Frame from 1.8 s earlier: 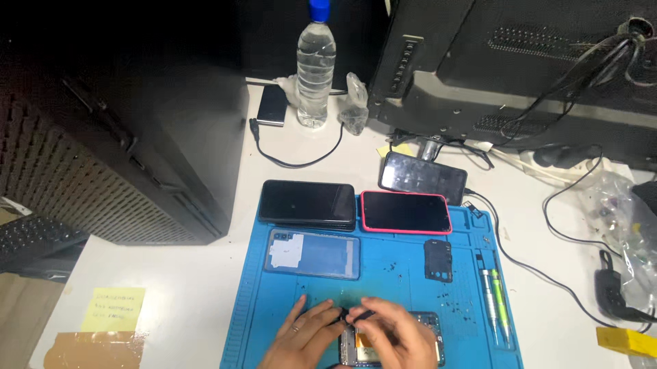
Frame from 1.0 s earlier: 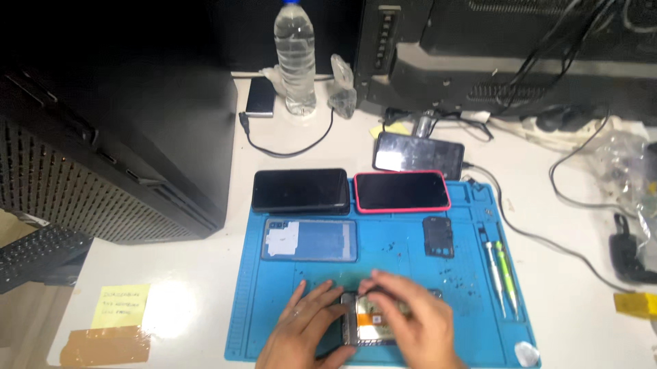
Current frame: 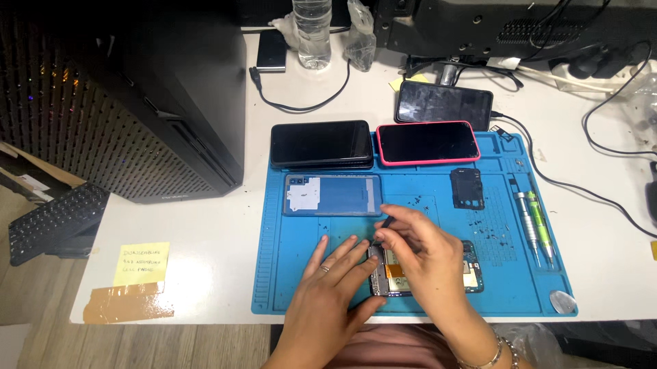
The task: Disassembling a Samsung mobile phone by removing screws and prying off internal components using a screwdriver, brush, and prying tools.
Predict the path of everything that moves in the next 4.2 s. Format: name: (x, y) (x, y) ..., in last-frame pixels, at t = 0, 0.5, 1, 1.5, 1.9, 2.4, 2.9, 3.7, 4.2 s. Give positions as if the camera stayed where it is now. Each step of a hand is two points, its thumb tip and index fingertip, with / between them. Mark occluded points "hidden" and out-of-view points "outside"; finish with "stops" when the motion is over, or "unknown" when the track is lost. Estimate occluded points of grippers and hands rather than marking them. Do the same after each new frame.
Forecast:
silver precision screwdriver: (529, 223) (529, 223) (529, 223) (529, 223) (529, 223) (529, 223) (529, 223) (555, 225) (587, 247)
thin black pry tool: (384, 225) (379, 233) hidden hidden hidden (458, 218) (532, 263) (540, 256) (540, 256)
right hand: (384, 232)/(383, 210) (384, 237)/(370, 217) (377, 238)/(352, 220) (376, 239)/(358, 216) (376, 240)/(364, 212) (449, 230)/(471, 205) (536, 246)/(567, 219) (567, 198)/(566, 193) (570, 257)/(647, 233)

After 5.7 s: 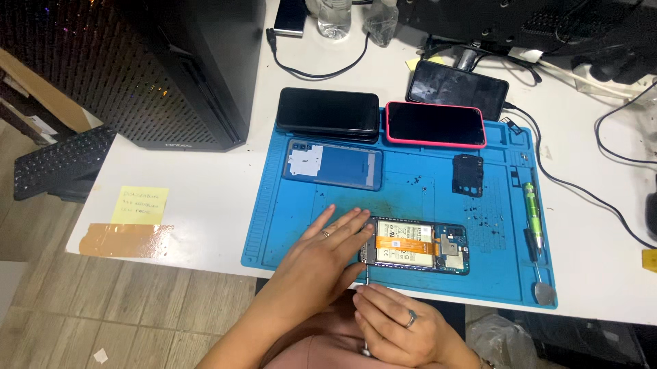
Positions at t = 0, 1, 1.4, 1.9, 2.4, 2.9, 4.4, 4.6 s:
silver precision screwdriver: (366, 307) (384, 323) (444, 253) (408, 191) (403, 189) (392, 191) (392, 184) (401, 185)
left hand: (366, 265)/(374, 228) (368, 264)/(374, 229) (369, 265)/(368, 210) (368, 264)/(368, 200) (368, 264)/(369, 201) (368, 264)/(365, 201) stops
right hand: (364, 328)/(360, 319) (370, 319)/(381, 312) (421, 268)/(484, 236) (389, 205)/(426, 165) (385, 207)/(418, 165) (401, 207)/(403, 165) (384, 204)/(405, 160) (393, 201)/(423, 159)

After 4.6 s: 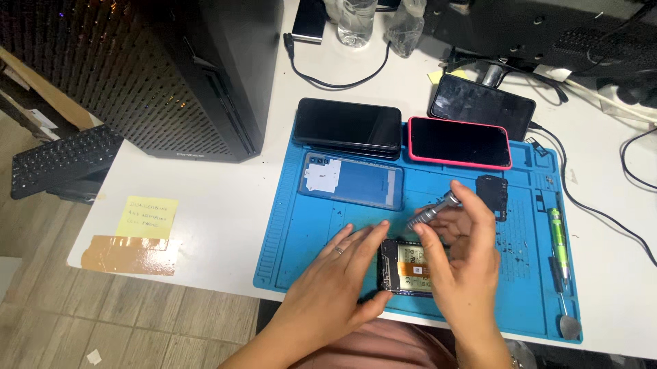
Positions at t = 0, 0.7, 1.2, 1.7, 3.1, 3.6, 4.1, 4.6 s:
silver precision screwdriver: (430, 212) (412, 216) (405, 217) (407, 215) (407, 213) (410, 212) (411, 211) (436, 212)
left hand: (392, 295)/(386, 224) (391, 296)/(383, 221) (393, 296)/(382, 221) (394, 294)/(380, 219) (395, 291)/(380, 218) (395, 290)/(380, 218) (396, 280)/(383, 215) (394, 284)/(383, 218)
right hand: (420, 228)/(454, 185) (404, 233)/(432, 189) (409, 231)/(418, 189) (409, 229)/(422, 185) (412, 227)/(421, 181) (413, 227)/(425, 183) (414, 228)/(425, 180) (430, 226)/(471, 188)

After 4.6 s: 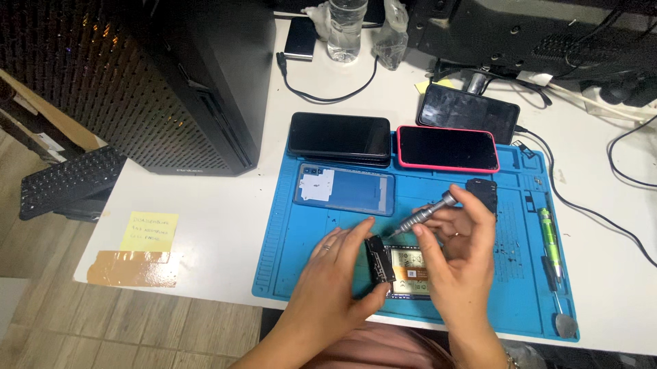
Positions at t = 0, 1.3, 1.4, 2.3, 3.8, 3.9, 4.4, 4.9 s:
silver precision screwdriver: (422, 215) (424, 228) (425, 228) (425, 226) (420, 222) stops
black phone speaker module: (380, 259) (356, 240) (356, 242) (352, 231) (358, 226) stops
left hand: (385, 286)/(372, 223) (357, 217)/(371, 210) (354, 219)/(372, 216) (336, 218)/(352, 211) (334, 226)/(348, 207) (336, 226)/(349, 212) stops
right hand: (418, 229)/(453, 191) (417, 243)/(454, 203) (417, 243)/(454, 201) (416, 242)/(453, 202) (410, 236)/(447, 204) stops

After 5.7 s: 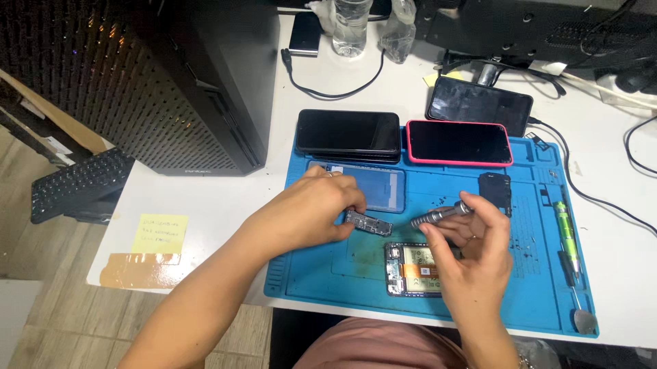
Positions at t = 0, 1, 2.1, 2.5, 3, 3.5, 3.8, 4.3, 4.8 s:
silver precision screwdriver: (435, 215) (430, 214) (426, 215) (427, 215) (423, 216) (432, 219) (420, 214) (414, 213) (408, 216)
black phone speaker module: (369, 223) (369, 226) (367, 226) (367, 226) (369, 226) (373, 224) (384, 223) (390, 230) (388, 229)
left hand: (348, 228)/(359, 216) (350, 228)/(359, 217) (348, 228)/(358, 217) (349, 228)/(357, 217) (350, 227)/(359, 217) (359, 223)/(383, 196) (369, 224)/(390, 200) (374, 230)/(393, 206) (369, 230)/(392, 207)
right hand: (425, 230)/(463, 198) (419, 227)/(456, 196) (419, 229)/(449, 198) (419, 229)/(452, 198) (418, 230)/(446, 198) (424, 234)/(464, 203) (412, 228)/(450, 197) (406, 227)/(446, 198) (402, 231)/(433, 203)

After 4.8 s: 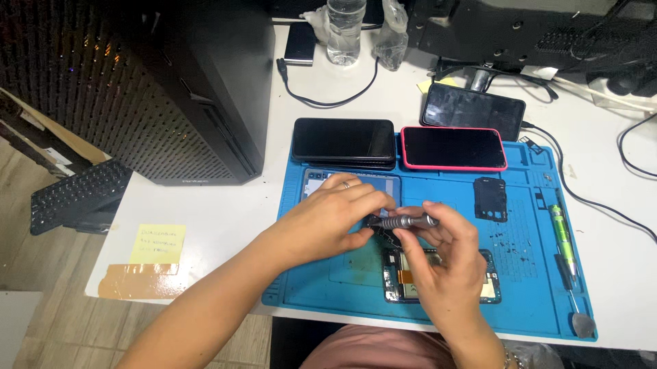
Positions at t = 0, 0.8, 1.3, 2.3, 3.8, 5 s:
silver precision screwdriver: (403, 221) (396, 226) (407, 223) (403, 223) (417, 218) (417, 221)
right hand: (398, 236)/(428, 208) (395, 238)/(421, 211) (406, 234)/(438, 208) (402, 235)/(432, 208) (412, 231)/(446, 202) (412, 232)/(445, 201)

